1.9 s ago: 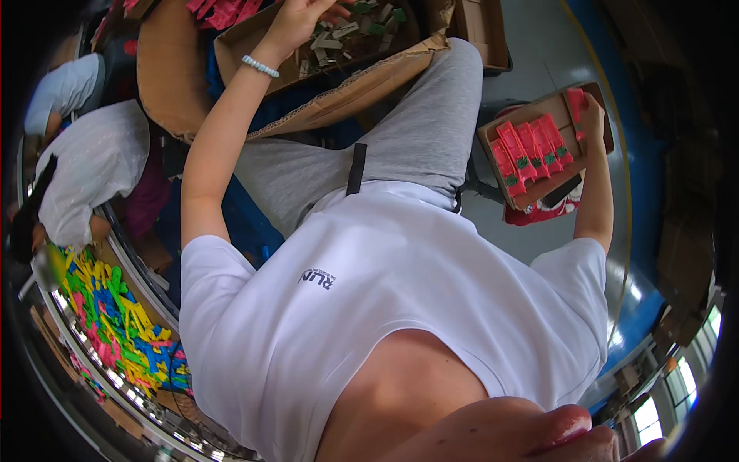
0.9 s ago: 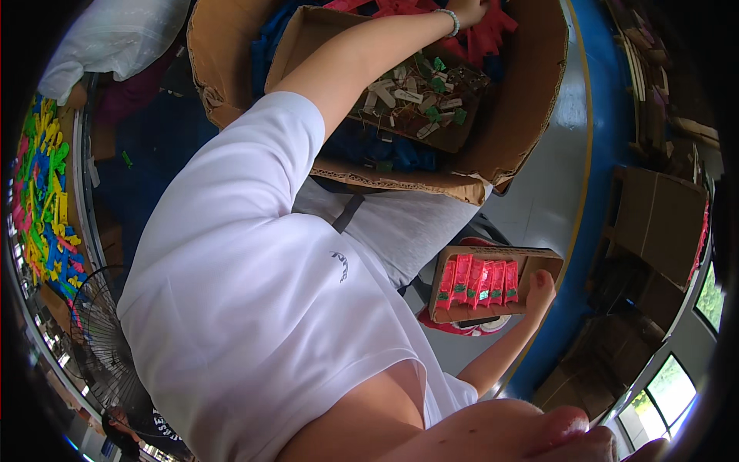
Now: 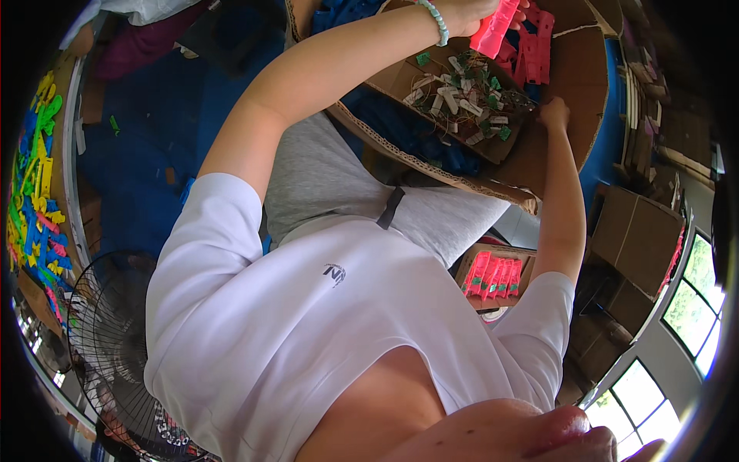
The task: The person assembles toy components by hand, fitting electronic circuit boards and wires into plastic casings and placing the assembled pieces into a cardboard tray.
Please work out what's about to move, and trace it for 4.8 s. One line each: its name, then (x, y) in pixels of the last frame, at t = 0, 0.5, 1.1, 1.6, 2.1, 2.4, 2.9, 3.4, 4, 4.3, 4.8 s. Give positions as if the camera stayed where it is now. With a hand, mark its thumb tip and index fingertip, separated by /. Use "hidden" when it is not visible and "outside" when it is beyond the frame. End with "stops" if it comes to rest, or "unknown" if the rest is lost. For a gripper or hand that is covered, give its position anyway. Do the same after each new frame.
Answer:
pink plastic casing: (495, 25) outside outside outside outside outside (535, 5) (538, 9) outside outside (529, 49)
green circuit board with wired white part: hidden (558, 41) (537, 6) (496, 9) (506, 14) (512, 11) (521, 15) (524, 21) outside outside (516, 56)
left hand: outside (547, 12)/outside outside outside outside outside (524, 5)/outside (529, 5)/outside outside outside (539, 37)/(545, 47)
right hand: (541, 105)/(543, 101) (569, 50)/(572, 39) (548, 16)/(543, 11) (510, 11)/(507, 7) (527, 16)/(521, 11) (530, 16)/(528, 10) (539, 20)/(539, 14) (540, 23)/(540, 13) (496, 55)/(497, 31) (539, 43)/(547, 33) (592, 51)/(604, 56)

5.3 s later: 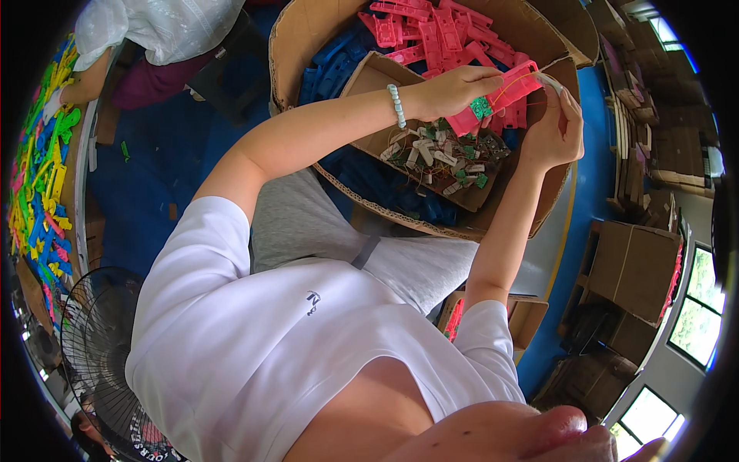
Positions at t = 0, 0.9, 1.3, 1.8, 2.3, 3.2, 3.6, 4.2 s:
pink plastic casing: (494, 98) (499, 92) (498, 67) (488, 80) (486, 73) (497, 74) (475, 66) (475, 58)
green circuit board with wired white part: (480, 107) (486, 106) (485, 85) (478, 89) (474, 83) (475, 94) (467, 80) (471, 77)
left hand: (503, 86)/(513, 94) (506, 80)/(506, 78) (500, 69)/(504, 63) (494, 63)/(501, 67) (491, 57)/(499, 62) (497, 76)/(500, 69) (484, 53)/(485, 54) (489, 66)/(490, 57)
right hand: (552, 88)/(557, 90) (569, 103)/(578, 101) (552, 90)/(557, 83) (552, 92)/(552, 83) (548, 100)/(556, 92) (541, 84)/(546, 75) (544, 84)/(546, 79) (552, 90)/(566, 87)

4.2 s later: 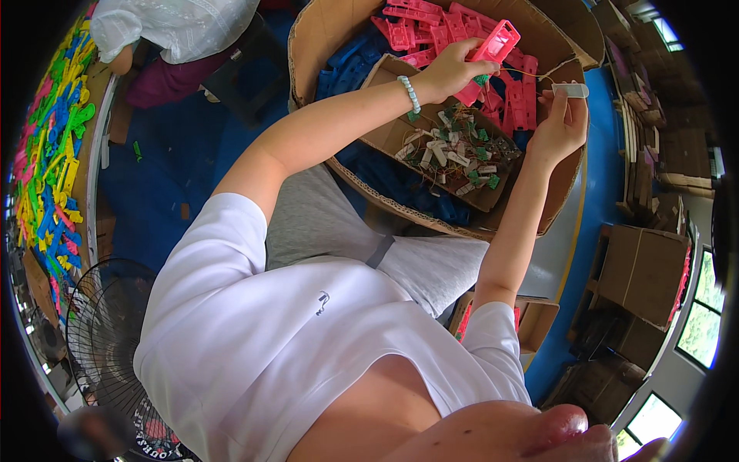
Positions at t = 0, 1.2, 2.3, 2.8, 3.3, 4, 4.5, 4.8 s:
pink plastic casing: (485, 60) (496, 85) (499, 88) (508, 100) (500, 81) (527, 263) (524, 312) (515, 325)
green circuit board with wired white part: (482, 79) (483, 96) (487, 95) (495, 107) (482, 94) (514, 269) (514, 320) (513, 338)
left hand: (498, 68)/(499, 59) (504, 111)/(504, 85) (507, 73)/(516, 86) (512, 73)/(522, 107) (499, 72)/(494, 72) (514, 138)/(532, 101) (465, 139)/(477, 130) (468, 97)/(468, 93)
right hand: (559, 89)/(572, 87) (540, 78)/(545, 75) (539, 80)/(540, 63) (535, 81)/(534, 72) (511, 76)/(514, 64) (600, 259)/(608, 259) (531, 308)/(532, 305) (521, 319)/(520, 318)

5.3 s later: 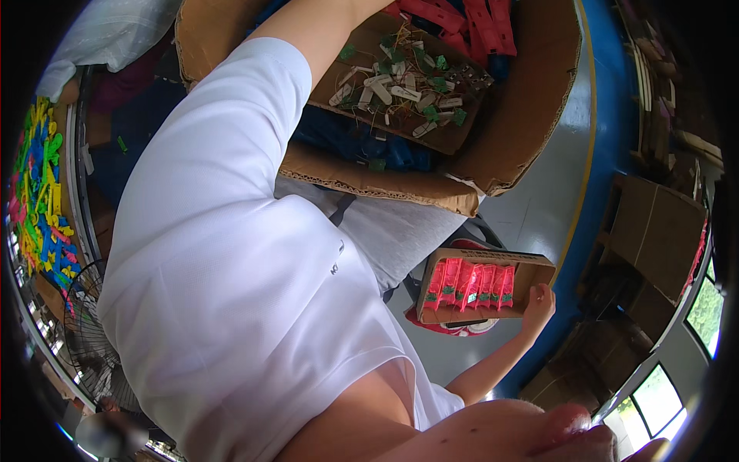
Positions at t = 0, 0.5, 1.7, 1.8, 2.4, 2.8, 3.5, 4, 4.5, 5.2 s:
green circuit board with wired white part: hidden hidden (509, 55) (481, 27) (463, 33) outside outside outside outside outside
right hand: (535, 288)/(542, 285) (507, 52)/(506, 51) (517, 48)/(514, 45) (489, 23)/(486, 17) (477, 22)/(479, 20) outside outside outside outside outside

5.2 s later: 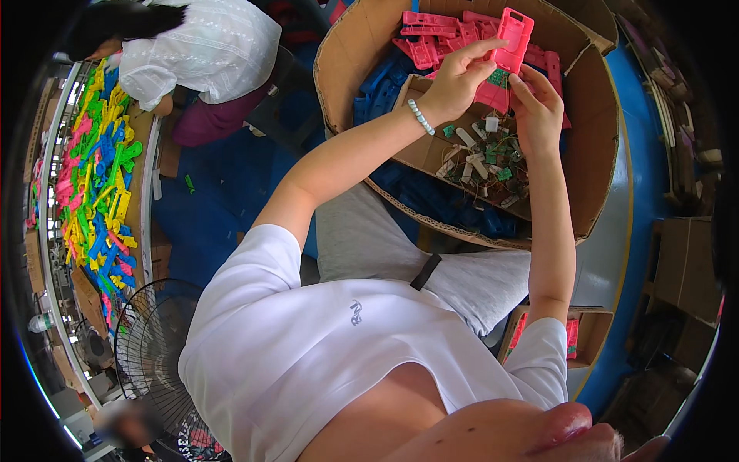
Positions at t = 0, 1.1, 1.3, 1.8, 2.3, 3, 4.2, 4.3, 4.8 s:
pink plastic casing: (505, 60) (462, 55) (487, 80) (503, 103) (500, 110) (544, 157) (585, 339) (577, 337) hidden
green circuit board with wired white part: (498, 77) (449, 74) (472, 98) (482, 125) (485, 132) (531, 255) hidden hidden hidden
left hand: (494, 65)/(506, 45) (476, 49)/(474, 31) (495, 67)/(501, 58) (514, 89)/(528, 80) (506, 94)/(520, 87) (535, 113)/(550, 118) (501, 85)/(506, 80) (507, 76)/(510, 72) (549, 101)/(555, 99)
right hand: (515, 77)/(516, 63) (508, 94)/(507, 83) (540, 84)/(544, 76) (556, 82)/(558, 77) (544, 76)/(543, 69) (549, 89)/(552, 76) (592, 336)/(593, 330) (582, 332)/(584, 328) (612, 320)/(617, 315)

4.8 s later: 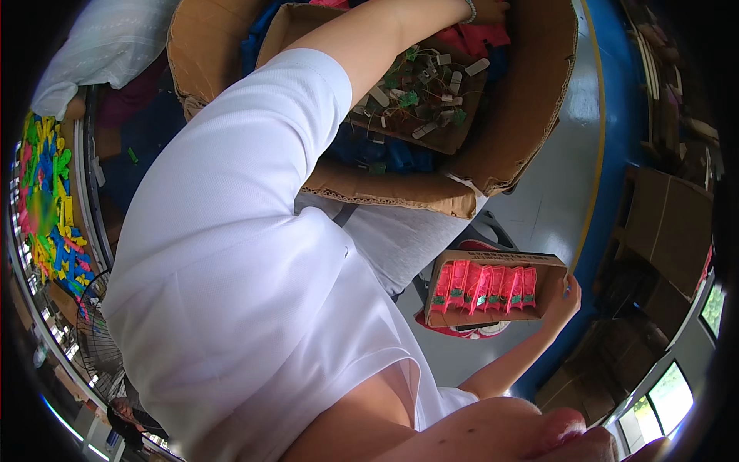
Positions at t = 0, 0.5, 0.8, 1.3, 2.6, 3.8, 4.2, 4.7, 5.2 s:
pink plastic casing: hidden (479, 21) outside outside outside outside outside outside outside
left hand: (490, 18)/(499, 17) (487, 5)/outside outside outside outside outside outside outside outside
right hand: (564, 280)/(570, 275) (504, 25)/(513, 6) outside (399, 48)/(396, 42) outside outside outside outside outside

